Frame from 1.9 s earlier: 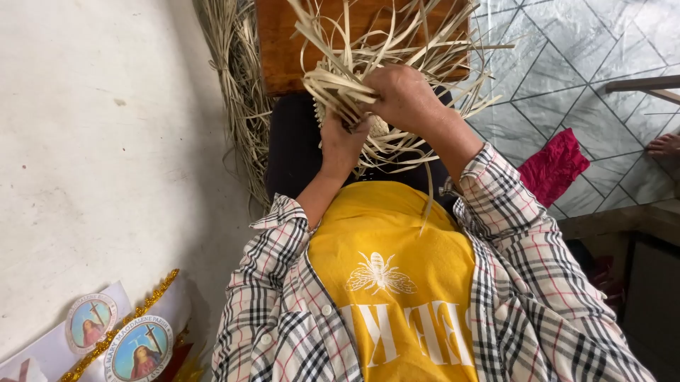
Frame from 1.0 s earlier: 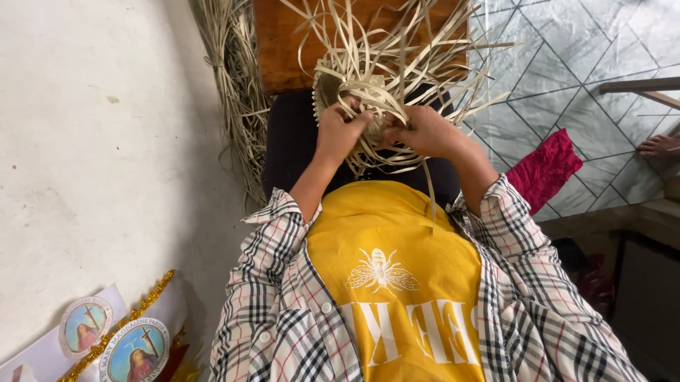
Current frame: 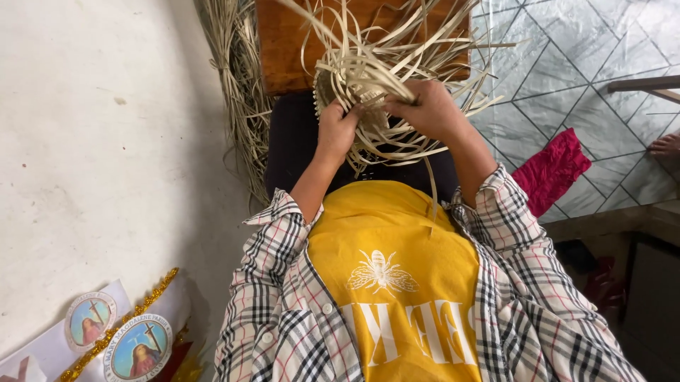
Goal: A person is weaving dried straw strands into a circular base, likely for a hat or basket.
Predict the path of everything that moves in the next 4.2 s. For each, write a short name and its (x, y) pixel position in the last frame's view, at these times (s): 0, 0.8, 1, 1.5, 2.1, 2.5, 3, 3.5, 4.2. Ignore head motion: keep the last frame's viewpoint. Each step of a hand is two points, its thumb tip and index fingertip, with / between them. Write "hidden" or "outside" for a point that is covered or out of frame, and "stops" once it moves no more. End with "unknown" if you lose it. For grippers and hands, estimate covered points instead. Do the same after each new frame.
left hand: (356, 103)/(360, 98) (367, 135)/(370, 105) (369, 113)/(363, 125) (351, 120)/(352, 108) (353, 113)/(347, 128) (367, 117)/(362, 122) (359, 112)/(356, 122) (340, 110)/(340, 124) (378, 124)/(368, 123)
right hand: (391, 111)/(392, 110) (370, 32)/(366, 17) (345, 3)/outside (365, 141)/(376, 134) (338, 69)/(322, 80) (369, 105)/(368, 96) (361, 114)/(373, 108) (355, 108)/(369, 110) (455, 109)/(459, 79)

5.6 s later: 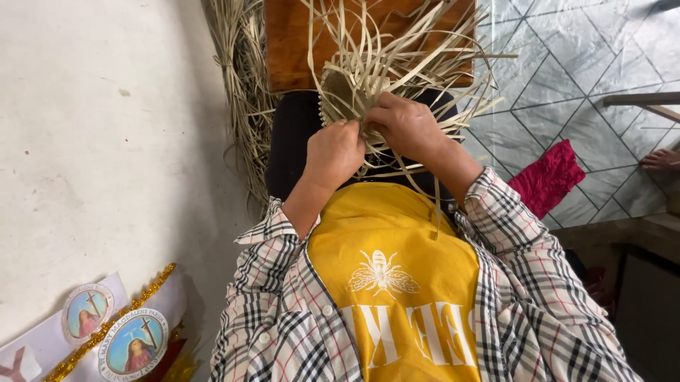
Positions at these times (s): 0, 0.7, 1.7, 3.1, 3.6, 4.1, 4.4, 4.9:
left hand: (356, 131)/(352, 141) (361, 131)/(347, 117) (357, 116)/(353, 125) (349, 131)/(337, 147) (364, 134)/(362, 137) (361, 128)/(362, 131) (359, 133)/(366, 130) (364, 130)/(369, 129)
right hand: (365, 122)/(365, 120) (366, 106)/(371, 108) (383, 116)/(380, 111) (354, 139)/(359, 137) (368, 53)/(365, 53) (357, 121)/(363, 120) (374, 162)/(381, 155) (375, 137)/(385, 143)

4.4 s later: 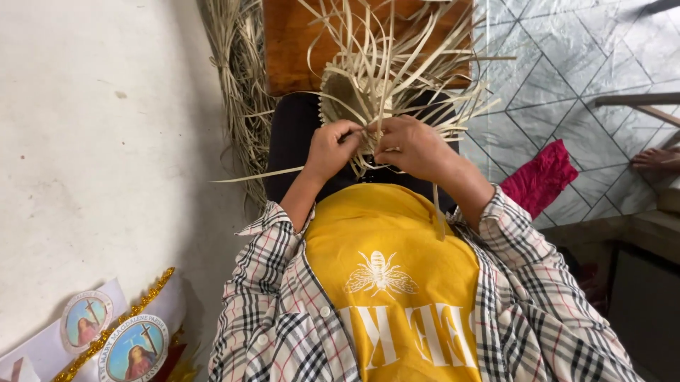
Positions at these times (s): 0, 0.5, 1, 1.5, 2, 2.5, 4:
left hand: (357, 134)/(364, 131) (362, 131)/(367, 129) (367, 128)/(363, 133) (363, 128)/(360, 121) (364, 131)/(357, 140) (366, 119)/(365, 121) (363, 124)/(356, 124)
right hand: (372, 162)/(379, 156) (372, 137)/(383, 143) (376, 123)/(380, 122) (363, 111)/(376, 116) (385, 126)/(382, 126) (380, 134)/(385, 125) (377, 153)/(380, 152)

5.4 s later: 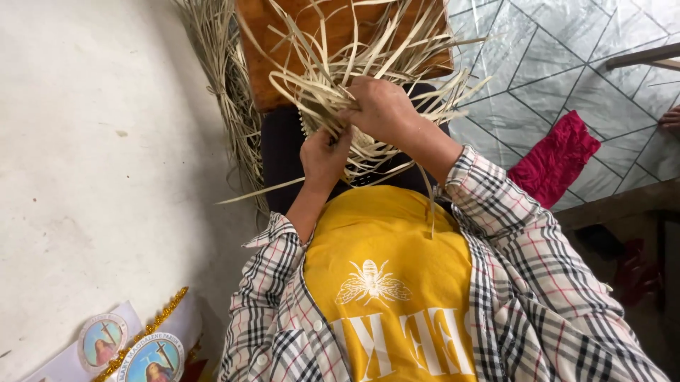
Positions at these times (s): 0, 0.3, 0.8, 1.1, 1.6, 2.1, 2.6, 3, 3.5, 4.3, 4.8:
partly woven straw basket: (338, 111) (336, 114) (332, 114) (334, 110) (333, 110) (325, 107) (323, 107) (332, 115) (330, 106) (341, 112) (342, 114)
left hand: (348, 132)/(340, 136) (347, 132)/(343, 126) (349, 113)/(341, 138) (352, 121)/(351, 120) (360, 113)/(338, 129) (337, 110)/(330, 113) (336, 109)/(330, 108) (225, 56)/(229, 54) (343, 129)/(337, 132) (328, 138)/(326, 129) (241, 181)/(240, 176)
right hand: (346, 114)/(358, 109) (339, 112)/(340, 109) (372, 140)/(371, 139) (436, 111)/(408, 119) (360, 136)/(369, 143) (424, 152)/(417, 151) (375, 183)/(358, 153) (361, 142)/(373, 137) (357, 93)/(344, 89) (351, 105)/(317, 99) (342, 95)/(320, 97)

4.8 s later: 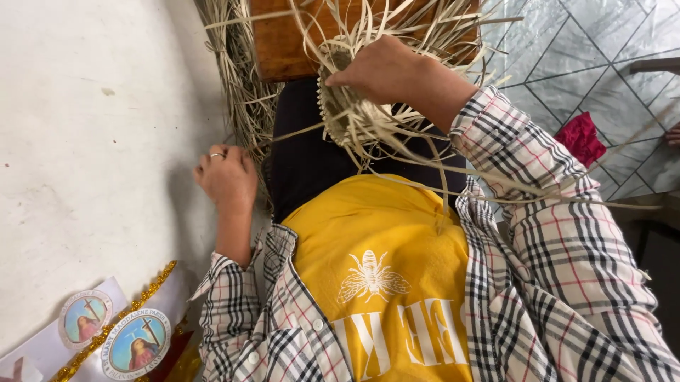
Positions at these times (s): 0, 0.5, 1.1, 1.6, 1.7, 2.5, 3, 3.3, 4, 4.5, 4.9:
partly woven straw basket: (354, 95) (348, 91) (348, 86) (349, 85) (349, 85) (349, 91) (344, 89) (344, 89) (344, 77) (348, 85) (347, 85)
left hand: (242, 157)/(241, 152) (345, 111)/(345, 107) (352, 113)/(352, 110) (353, 102)/(345, 121) (353, 104)/(346, 120) (351, 124)/(347, 120) (349, 116)/(342, 121) (362, 96)/(362, 96) (344, 96)/(337, 114) (342, 106)/(347, 115) (344, 109)/(349, 117)
right hand: (356, 74)/(331, 75) (356, 85)/(341, 58) (365, 123)/(361, 103) (434, 22)/(427, 46) (440, 17)/(423, 34) (385, 158)/(404, 157) (368, 113)/(378, 115) (367, 117)/(373, 121) (364, 70)/(363, 40) (379, 98)/(379, 96) (370, 105)/(383, 119)

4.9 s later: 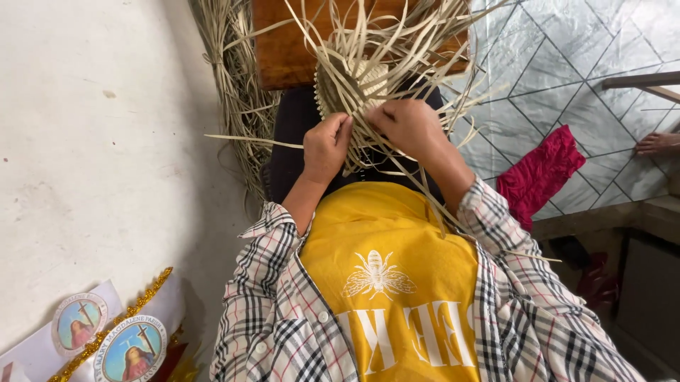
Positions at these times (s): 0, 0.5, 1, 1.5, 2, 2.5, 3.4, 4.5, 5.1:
left hand: (348, 115)/(353, 124) (351, 123)/(350, 117) (353, 120)/(351, 119) (354, 121)/(351, 121) (342, 130)/(349, 117) (363, 121)/(358, 121) (351, 112)/(353, 107) (365, 116)/(363, 121) (359, 82)/(347, 111)
right hand: (373, 113)/(385, 127) (361, 109)/(335, 75) (362, 105)/(332, 82) (365, 106)/(334, 86) (369, 112)/(341, 80) (361, 93)/(353, 89) (366, 152)/(377, 152) (369, 16)/(365, 27) (372, 127)/(389, 131)

